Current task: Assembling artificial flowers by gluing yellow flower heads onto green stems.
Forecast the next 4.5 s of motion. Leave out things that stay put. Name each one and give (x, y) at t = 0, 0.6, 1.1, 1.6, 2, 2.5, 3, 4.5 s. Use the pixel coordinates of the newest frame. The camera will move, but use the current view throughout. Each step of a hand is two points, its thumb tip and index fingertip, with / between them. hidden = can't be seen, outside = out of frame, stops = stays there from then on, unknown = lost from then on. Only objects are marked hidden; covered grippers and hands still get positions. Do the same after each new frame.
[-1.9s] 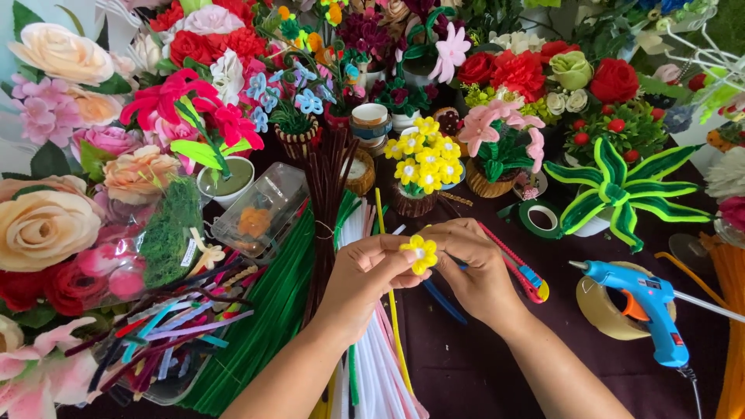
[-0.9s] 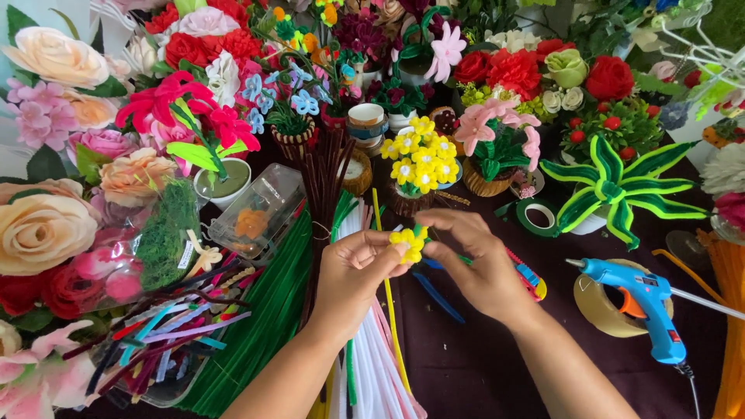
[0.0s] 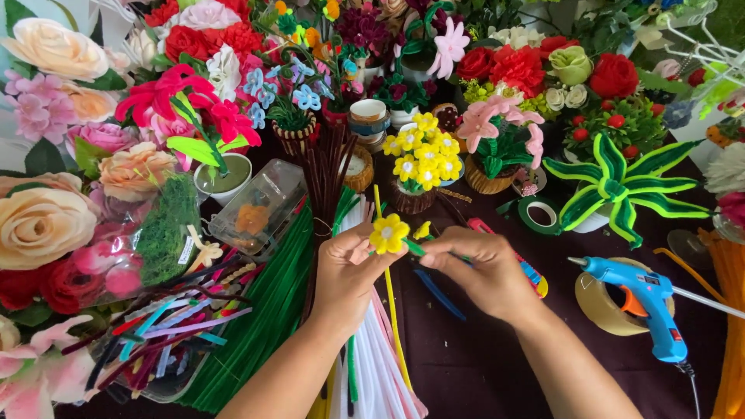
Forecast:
yellow flower with green stem: (393, 236) (438, 248) stops
yellow pipe cleaner: (390, 293) (390, 293) (410, 272) (427, 305) (337, 289) (538, 289) (350, 235) (352, 211)
left hand: (409, 246)/(405, 231) (365, 219)/(348, 178) (327, 215)/(338, 210) (396, 245)/(416, 232) (358, 214)/(359, 184) (283, 201)/(315, 192) (376, 222)/(394, 202) (370, 221)/(387, 205)
right hand: (424, 259)/(415, 254) (441, 251)/(434, 227) (414, 280)/(406, 257) (418, 286)/(404, 280) (385, 333)/(368, 326) (555, 272)/(523, 259) (393, 307)/(374, 300) (398, 262)/(397, 264)

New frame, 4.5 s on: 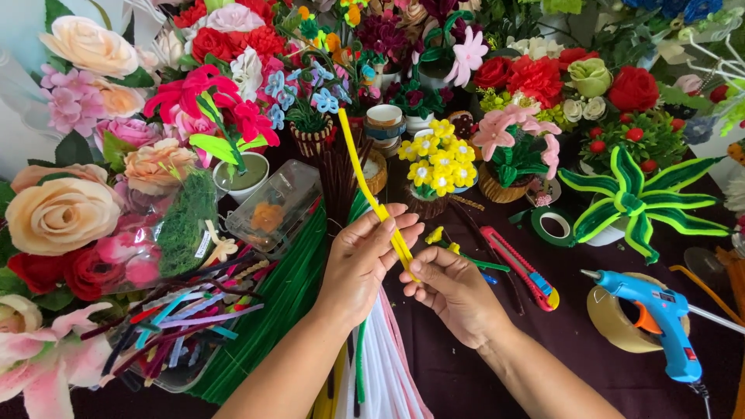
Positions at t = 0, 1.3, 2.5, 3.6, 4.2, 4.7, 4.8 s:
yellow pipe cleaner: (381, 212) (380, 211) (422, 268) (413, 298) (416, 284) (399, 243) (396, 240)
left hand: (388, 224)/(405, 209) (387, 221)/(406, 214) (426, 253)/(438, 242) (435, 283)/(452, 278) (430, 269)/(445, 273) (401, 226)/(410, 207) (397, 224)/(405, 205)
right hand: (412, 267)/(411, 268) (412, 266)/(398, 278) (433, 249)/(431, 241) (437, 277)/(429, 257) (437, 258)/(431, 247) (408, 265)/(394, 286) (408, 267)/(400, 293)

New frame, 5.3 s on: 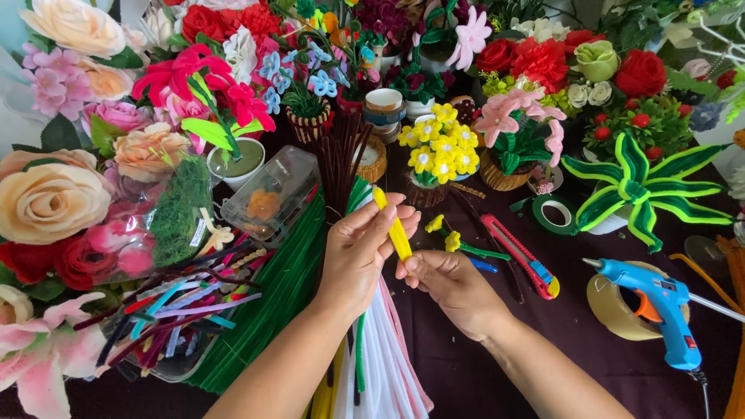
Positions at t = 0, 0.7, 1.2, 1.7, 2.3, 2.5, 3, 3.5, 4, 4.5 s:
yellow pipe cleaner: (393, 226) (388, 209) (381, 212) (402, 212) (418, 220) (418, 217) (415, 217) (413, 217) (373, 209) (360, 208)
blue-handled wire cutters: (481, 265) (451, 273) (444, 278) (436, 257) (446, 254) (444, 252) (442, 250) (438, 261) (439, 249) (414, 265)
left hand: (392, 212)/(400, 194) (391, 207)/(397, 188) (389, 208)/(391, 184) (404, 219)/(412, 204) (417, 231)/(425, 229) (418, 229)/(432, 221) (412, 226)/(422, 230) (413, 226)/(419, 229) (375, 199)/(398, 199) (358, 192)/(375, 178)
right hand: (406, 258)/(398, 280) (429, 280)/(445, 251) (468, 272)/(468, 285) (447, 270)/(418, 246) (460, 253)/(417, 241) (458, 264)/(419, 243) (455, 272)/(420, 242) (456, 250)/(416, 265) (445, 266)/(425, 232) (408, 284)/(405, 239)

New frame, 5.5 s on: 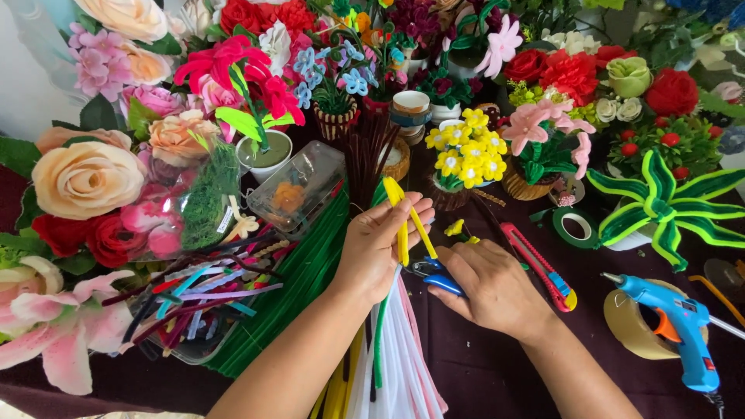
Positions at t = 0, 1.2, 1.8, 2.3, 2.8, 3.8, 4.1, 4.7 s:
yellow pipe cleaner: (403, 219) (414, 228) (409, 225) (419, 228) (423, 232) (427, 220) (437, 241) (466, 264)
blue-handled wire cutters: (436, 277) (456, 301) stops
left hand: (410, 204)/(419, 189) (414, 213)/(432, 204) (405, 209)/(422, 197) (419, 216)/(438, 209) (427, 220)/(442, 209) (429, 219)/(427, 198) (441, 231)/(450, 219) (464, 263)/(471, 262)
right hand: (431, 289)/(434, 256) (432, 267)/(422, 266) (444, 256)/(431, 265) (429, 266)/(428, 277) (442, 255)/(438, 262) (450, 254)/(453, 258) (467, 253)/(464, 241) (480, 253)/(473, 259)

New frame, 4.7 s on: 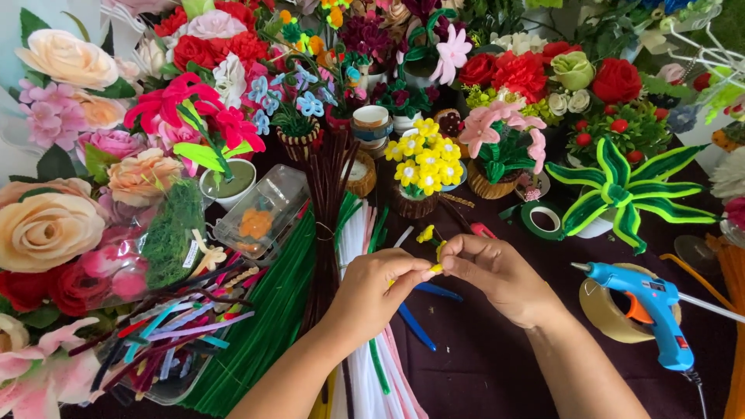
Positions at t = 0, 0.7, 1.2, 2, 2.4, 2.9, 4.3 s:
yellow pipe cleaner: (428, 270) (405, 263) (408, 250) (407, 242) (405, 243) (385, 234) (418, 209)
short yellow pipe cleaner piece: (383, 295) (383, 295) (383, 295) (383, 295) (383, 295) (387, 298) (431, 227)
left hand: (426, 268)/(434, 267) (404, 240)/(410, 227) (416, 251)/(416, 234) (409, 239)/(411, 228) (405, 244)/(411, 235) (380, 223)/(384, 212) (413, 213)/(416, 200)
right hand: (441, 257)/(435, 264) (418, 277)/(405, 275) (407, 269)/(406, 263) (409, 262)/(413, 258) (415, 265)/(402, 275) (397, 281)/(397, 284) (422, 220)/(413, 230)

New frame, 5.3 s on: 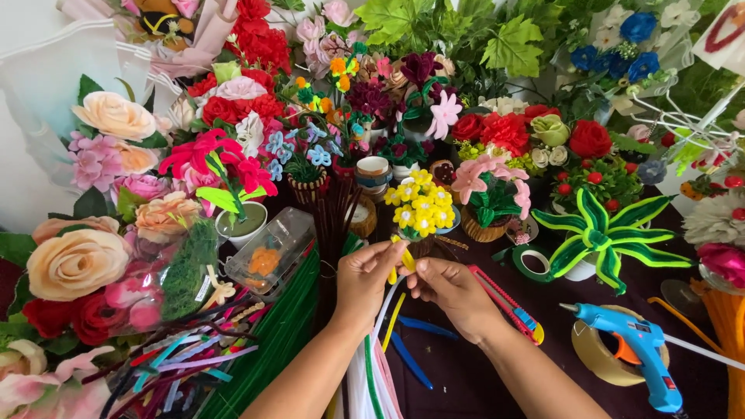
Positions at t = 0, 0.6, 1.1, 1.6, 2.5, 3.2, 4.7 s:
yellow pipe cleaner: (402, 253) (397, 251) (377, 246) (409, 252) stops
short yellow pipe cleaner piece: (409, 261) (404, 257) (383, 251) (412, 253) (409, 251) (411, 252) (409, 259)
short yellow pipe cleaner piece: (393, 321) (393, 321) (390, 328) (428, 281) (428, 289) (427, 275) (414, 262)
left hand: (402, 244)/(406, 239) (393, 243)/(398, 241) (373, 237)/(370, 217) (415, 257)/(410, 244) (414, 265)/(413, 251) (416, 267)/(412, 249) (412, 255)/(413, 253)
right hand: (418, 259)/(404, 281) (410, 269)/(401, 285) (406, 320)/(402, 320) (417, 267)/(417, 269) (420, 272)/(410, 274) (418, 273)/(417, 272) (416, 266)/(415, 274)

